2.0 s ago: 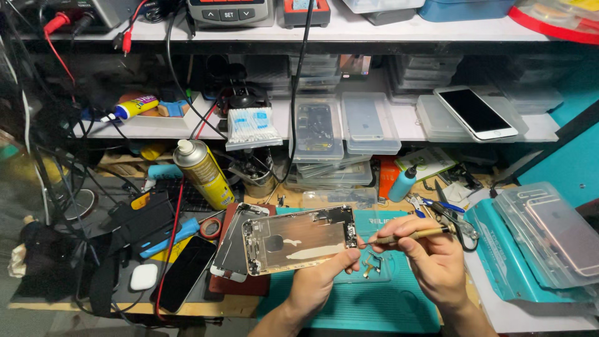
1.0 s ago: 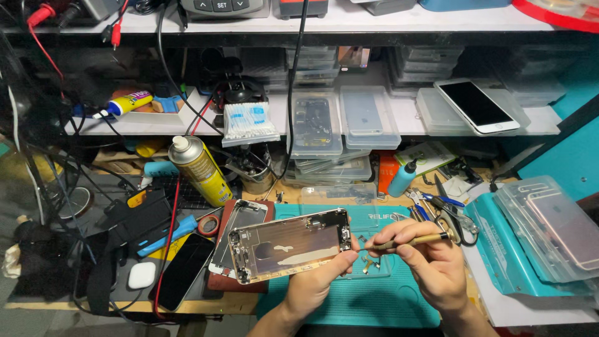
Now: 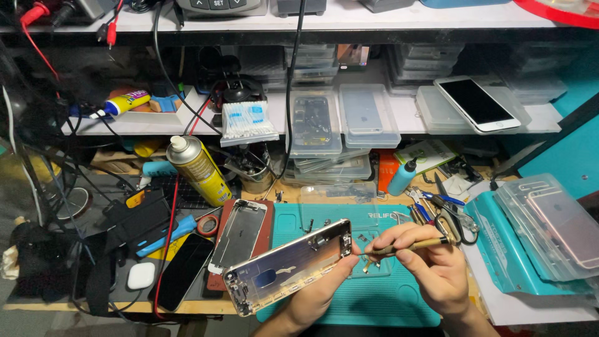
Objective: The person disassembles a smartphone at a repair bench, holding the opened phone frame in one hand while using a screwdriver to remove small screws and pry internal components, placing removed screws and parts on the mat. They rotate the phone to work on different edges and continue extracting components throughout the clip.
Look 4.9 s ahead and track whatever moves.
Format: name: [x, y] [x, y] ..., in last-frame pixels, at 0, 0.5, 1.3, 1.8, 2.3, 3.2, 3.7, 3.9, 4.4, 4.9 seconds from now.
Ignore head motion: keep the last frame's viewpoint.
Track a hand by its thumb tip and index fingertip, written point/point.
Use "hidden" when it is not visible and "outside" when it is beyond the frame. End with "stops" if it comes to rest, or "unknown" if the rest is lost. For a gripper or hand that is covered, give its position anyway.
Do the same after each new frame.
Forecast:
gold phone rear housing: [288, 267] [284, 258] [275, 225] [264, 217] [252, 219] [247, 221] [250, 221] [270, 223] [284, 232] [286, 235]
gold precision screwdriver: [410, 246] [416, 246] [373, 223] [342, 231] [364, 260] [335, 223] [356, 211] [379, 211] [396, 222] [391, 233]
narrow phone logic board: hidden hidden [326, 250] [326, 250] [330, 237] [330, 229] [329, 219] stops
left hand: [352, 261]/[357, 252] [351, 259]/[353, 247] [319, 230]/[320, 241] [298, 225]/[305, 230] [287, 223]/[294, 227] [278, 223]/[285, 227] [282, 225]/[295, 221] [305, 227]/[323, 225] [321, 237]/[343, 231] [324, 240]/[345, 232]
right hand: [401, 255]/[399, 247] [406, 256]/[405, 244] [368, 223]/[363, 225] [339, 238]/[343, 235] [351, 250]/[357, 247] [327, 228]/[326, 226] [356, 214]/[351, 210] [376, 217]/[373, 207] [390, 229]/[389, 220] [382, 241]/[381, 231]

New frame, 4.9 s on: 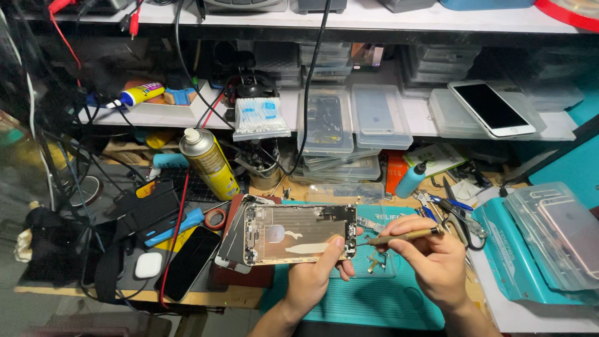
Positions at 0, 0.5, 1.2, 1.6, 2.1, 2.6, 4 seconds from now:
gold phone rear housing: [299, 233] [300, 234] [297, 263] [275, 237] [260, 225] [274, 222] [267, 224]
gold precision screwdriver: [405, 236] [402, 237] [394, 248] [394, 228] [347, 222] [359, 222] [357, 216]
left hand: [338, 240]/[358, 233] [339, 240]/[357, 232] [337, 244]/[333, 215] [315, 225]/[324, 213] [295, 218]/[305, 210] [308, 218]/[318, 212] [300, 219]/[310, 213]
right hand: [396, 243]/[395, 234] [393, 244]/[393, 235] [380, 252]/[382, 241] [383, 235]/[381, 229] [344, 220]/[342, 223] [349, 229]/[348, 224] [350, 219]/[348, 218]

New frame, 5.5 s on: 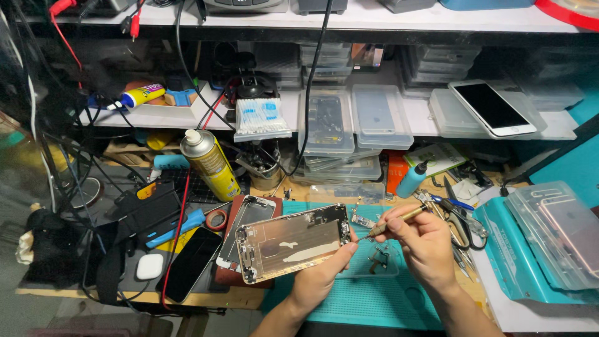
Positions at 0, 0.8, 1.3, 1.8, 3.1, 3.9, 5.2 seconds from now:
gold phone rear housing: [294, 243] [293, 249] [294, 253] [294, 251] [291, 245] [300, 264] [281, 256]
gold precision screwdriver: [395, 221] [396, 245] [394, 247] [393, 246] [393, 244] [389, 246] [403, 241]
left hand: [352, 247]/[355, 240] [349, 244]/[351, 236] [348, 246]/[351, 237] [348, 244]/[351, 236] [348, 242]/[350, 237] [348, 242]/[343, 222] [339, 244]/[339, 238]
right hand: [396, 220]/[389, 218] [382, 249]/[381, 239] [379, 252]/[378, 241] [379, 250]/[378, 239] [378, 248]/[378, 238] [375, 250]/[375, 240] [396, 246]/[386, 236]

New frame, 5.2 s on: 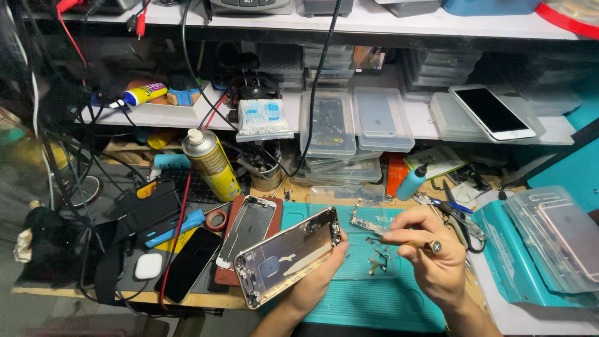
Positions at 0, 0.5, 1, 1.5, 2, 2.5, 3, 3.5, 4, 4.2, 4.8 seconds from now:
gold phone rear housing: [287, 257] [302, 243] [322, 244] [326, 248] [326, 248] [302, 231] [303, 214] [308, 228] [309, 230] [310, 237] [334, 257]
gold precision screwdriver: [410, 243] [393, 247] [419, 243] [418, 241] [419, 243] [404, 236] [411, 240] [404, 241] [404, 242] [404, 243] [398, 243]
left hand: [346, 246]/[346, 240] [354, 231]/[355, 229] [374, 231]/[374, 224] [375, 233]/[364, 201] [378, 236]/[370, 206] [350, 232]/[358, 231] [336, 222]/[344, 228] [346, 230]/[354, 233] [347, 232]/[355, 235] [349, 233]/[356, 235] [356, 234]/[358, 227]
right hand: [403, 248]/[393, 238] [387, 242]/[387, 231] [400, 242]/[400, 233] [403, 242]/[401, 232] [402, 242]/[400, 234] [400, 240]/[393, 230] [398, 241]/[392, 229] [388, 241]/[383, 229] stops

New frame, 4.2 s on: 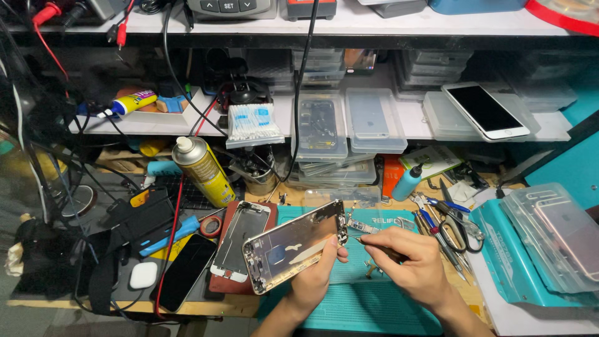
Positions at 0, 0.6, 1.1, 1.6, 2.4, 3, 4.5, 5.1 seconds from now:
gold phone rear housing: [296, 246] [316, 269] [325, 268] [329, 261] [354, 254] [367, 257] [307, 242] [316, 238]
gold precision screwdriver: [388, 252] [382, 252] [384, 248] [395, 250] [407, 241] hidden [411, 241] [397, 241]
left hand: [335, 241]/[343, 243] [339, 244]/[341, 236] [342, 243]/[344, 215] [355, 246]/[353, 238] [368, 233]/[375, 210] [369, 236]/[378, 211] [348, 249]/[360, 254] [358, 251]/[368, 253]
right hand: [371, 250]/[366, 239] [368, 250]/[364, 239] [369, 251]/[368, 235] [379, 247]/[378, 236] [390, 236]/[391, 229] [383, 237]/[384, 233] [400, 246]/[392, 230] [383, 254]/[382, 245]

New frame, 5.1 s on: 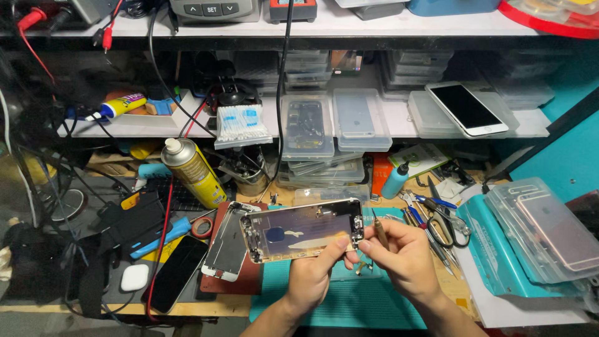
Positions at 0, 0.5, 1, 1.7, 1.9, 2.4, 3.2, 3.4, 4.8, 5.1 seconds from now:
gold phone rear housing: [302, 230] [320, 227] [318, 221] [315, 224] [314, 226] [318, 229] [290, 219] [295, 220] [291, 226] [279, 231]
gold precision screwdriver: [380, 232] [377, 207] [373, 211] [370, 213] [367, 216] [365, 216] [383, 232] [370, 246] [366, 239] [342, 248]
left hand: [341, 242]/[351, 244] [352, 247]/[355, 249] [324, 227]/[328, 219] [324, 230]/[329, 233] [323, 234]/[327, 239] [322, 244]/[324, 214] [277, 215]/[298, 204] [280, 214]/[304, 208] [286, 231]/[291, 208] [276, 234]/[281, 210]
right hand: [367, 245]/[365, 236] [359, 214]/[357, 212] [355, 218]/[354, 217] [352, 222]/[351, 221] [351, 227]/[350, 223] [354, 228]/[350, 224] [374, 238]/[382, 241] [365, 261]/[369, 252] [360, 251]/[361, 245] [338, 257]/[335, 248]

